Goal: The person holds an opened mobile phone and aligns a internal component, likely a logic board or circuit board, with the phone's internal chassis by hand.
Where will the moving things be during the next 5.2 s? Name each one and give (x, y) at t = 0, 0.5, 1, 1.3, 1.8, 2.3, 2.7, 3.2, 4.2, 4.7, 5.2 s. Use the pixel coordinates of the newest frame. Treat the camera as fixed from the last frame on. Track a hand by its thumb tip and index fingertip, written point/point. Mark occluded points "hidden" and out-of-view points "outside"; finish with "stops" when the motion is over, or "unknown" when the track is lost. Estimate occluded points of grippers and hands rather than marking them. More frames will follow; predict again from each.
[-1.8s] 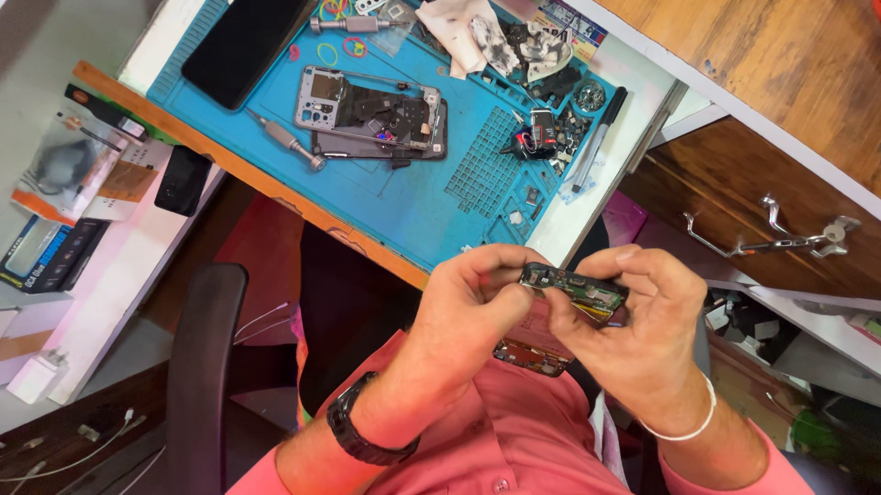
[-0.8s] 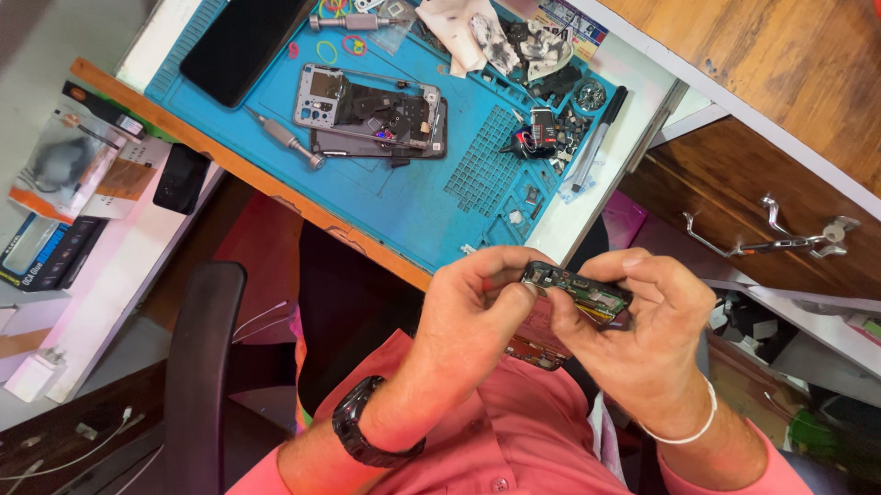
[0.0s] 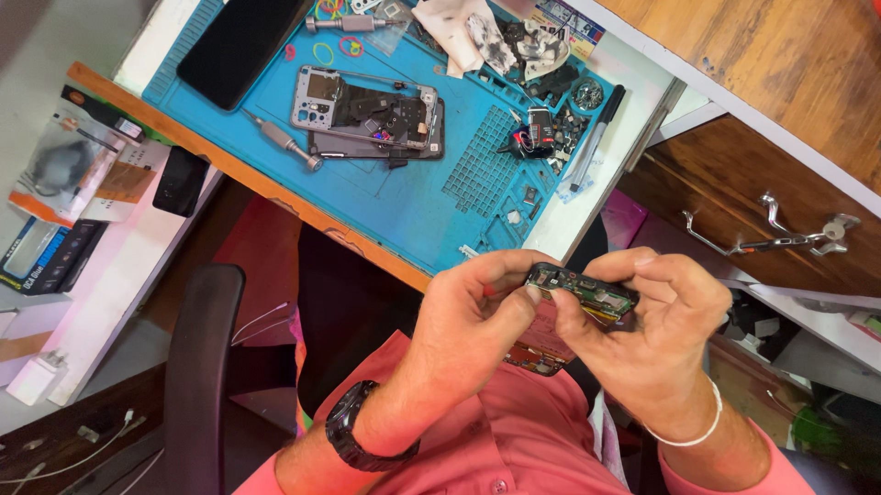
opened phone with exposed battery and circuit boards: (556, 319) (553, 321) (553, 321) (554, 323) (552, 322) (547, 321) (543, 321) (535, 312) (535, 316) (534, 318) (525, 322)
left hand: (532, 292)/(553, 268) (522, 297)/(549, 268) (524, 291)/(554, 274) (526, 298)/(556, 269) (529, 301)/(551, 271) (533, 279)/(550, 258) (537, 274)/(547, 247) (528, 262)/(535, 242) (534, 273)/(526, 244) (540, 280)/(525, 251) (527, 267)/(513, 236)
right hand: (560, 294)/(645, 248) (559, 297)/(647, 251) (558, 301)/(653, 271) (561, 300)/(656, 264) (556, 304)/(648, 283) (564, 291)/(652, 239) (564, 276)/(637, 217) (577, 281)/(637, 208) (573, 286)/(633, 213) (573, 294)/(633, 225) (573, 297)/(619, 213)

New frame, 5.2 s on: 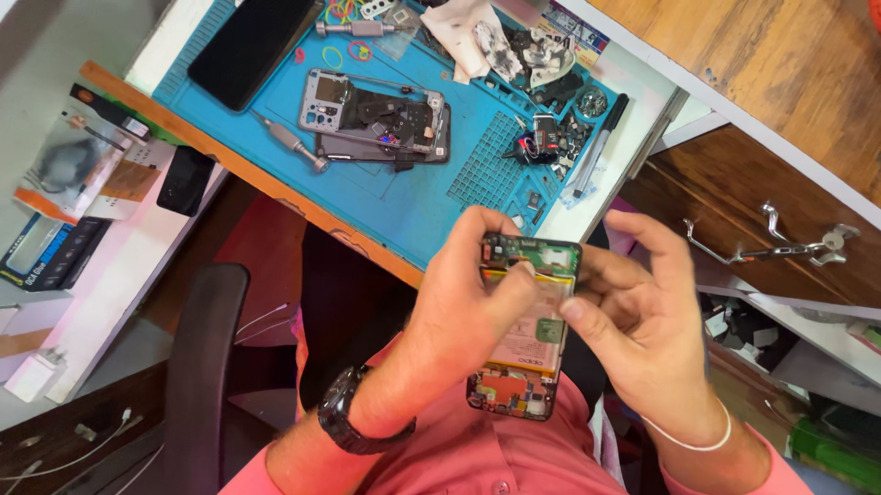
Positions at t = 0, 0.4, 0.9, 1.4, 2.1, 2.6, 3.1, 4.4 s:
opened phone with exposed battery and circuit boards: (523, 326) (522, 329) (529, 331) (530, 338) (529, 331) (532, 329) (534, 342) (531, 348)
left hand: (526, 272)/(512, 242) (523, 268)/(505, 238) (530, 274)/(510, 245) (532, 274)/(516, 250) (535, 283)/(517, 255) (538, 286)/(519, 257) (542, 289)/(525, 265) (545, 310)/(521, 276)
right hand: (571, 302)/(616, 220) (568, 300)/(593, 249) (575, 289)/(580, 275) (567, 282)/(585, 269) (551, 299)/(574, 282) (556, 299)/(575, 283) (573, 291)/(589, 282) (578, 320)/(584, 302)

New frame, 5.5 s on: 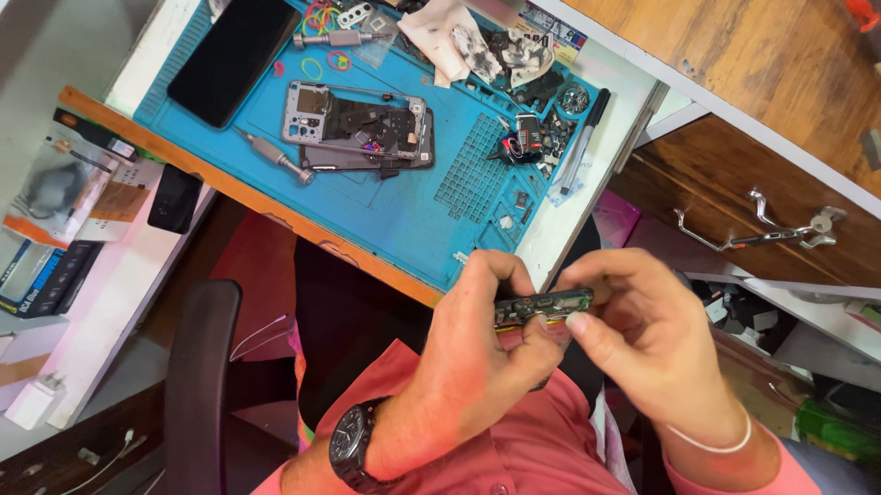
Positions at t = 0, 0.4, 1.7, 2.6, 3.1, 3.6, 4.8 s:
left hand: (547, 317)/(516, 285) (539, 316)/(510, 286) (547, 309)/(502, 272) (560, 327)/(509, 288) (559, 326)/(514, 303) (561, 322)/(516, 298) (539, 313)/(511, 280)
right hand: (574, 322)/(573, 284) (578, 323)/(597, 286) (588, 309)/(611, 267) (583, 326)/(630, 270) (585, 324)/(631, 272) (585, 325)/(636, 278) (573, 322)/(622, 289)

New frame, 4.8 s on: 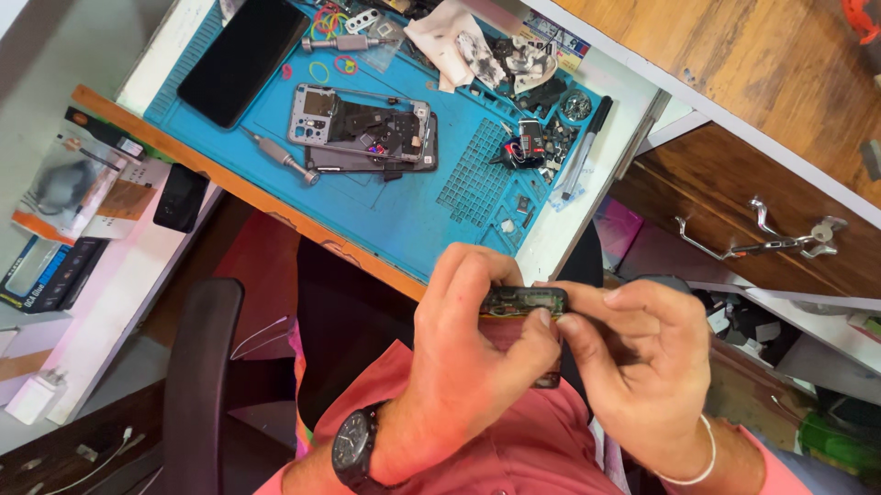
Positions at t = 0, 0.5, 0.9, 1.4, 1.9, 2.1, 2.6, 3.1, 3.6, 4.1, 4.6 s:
opened phone with exposed battery and circuit boards: (522, 334) (518, 333) (510, 316) (510, 321) (513, 315) (515, 316) (508, 335) (507, 338) (508, 337) (503, 344) (501, 342)
left hand: (539, 313)/(511, 280) (506, 291)/(496, 256) (518, 283)/(500, 262) (526, 294)/(502, 267) (541, 303)/(513, 268) (539, 305)/(516, 269) (530, 304)/(516, 275) (534, 307)/(517, 277) (537, 313)/(516, 278) (538, 327)/(521, 279) (541, 330)/(531, 262)
right hand: (573, 324)/(621, 291) (566, 290)/(567, 268) (557, 289)/(580, 263) (553, 297)/(584, 265) (559, 300)/(586, 265) (555, 310)/(577, 265) (565, 318)/(587, 263) (559, 318)/(586, 260) (550, 315)/(584, 256) stops

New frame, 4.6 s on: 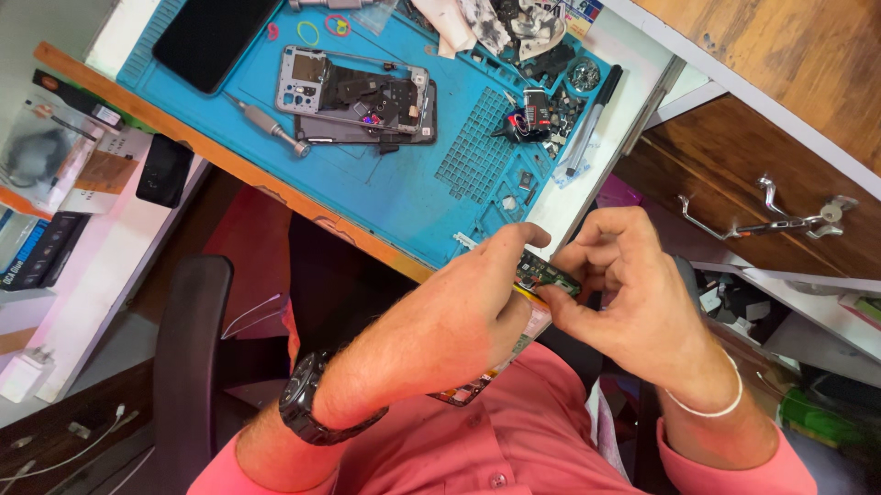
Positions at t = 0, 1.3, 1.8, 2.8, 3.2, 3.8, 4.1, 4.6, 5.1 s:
opened phone with exposed battery and circuit boards: (501, 325) (502, 328) (509, 340) (511, 325) (510, 319) (511, 319) (520, 328) (510, 322) (520, 321)
left hand: (543, 312)/(533, 241) (538, 295)/(534, 242) (532, 288)/(540, 240) (518, 284)/(535, 239) (524, 283)/(541, 247) (537, 278)/(546, 247) (522, 275)/(539, 231) (528, 279)/(531, 256) (536, 286)/(538, 252)
right hand: (550, 294)/(590, 232) (549, 289)/(600, 227) (550, 287)/(588, 236) (570, 291)/(560, 256) (567, 296)/(560, 257) (567, 298)/(566, 255) (578, 277)/(568, 245) (567, 280)/(559, 246) (570, 283)/(565, 248)

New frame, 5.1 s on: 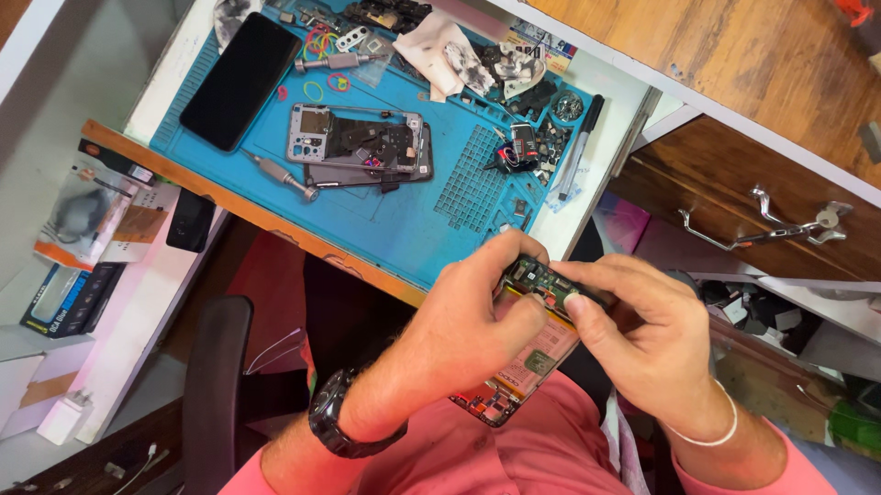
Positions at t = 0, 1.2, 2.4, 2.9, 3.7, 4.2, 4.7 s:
opened phone with exposed battery and circuit boards: (524, 340) (532, 346) (533, 349) (536, 354) (532, 362) (537, 354) (527, 340)
left hand: (535, 304)/(537, 272) (528, 302)/(537, 269) (528, 318)/(544, 282) (534, 328)/(540, 288) (523, 313)/(548, 277) (547, 304)/(546, 291) (525, 277)/(524, 268)
right hand: (572, 300)/(564, 267) (575, 304)/(570, 272) (578, 317)/(577, 278) (575, 319)/(576, 281) (579, 307)/(575, 274) (580, 311)/(580, 278) (589, 292)/(572, 257)

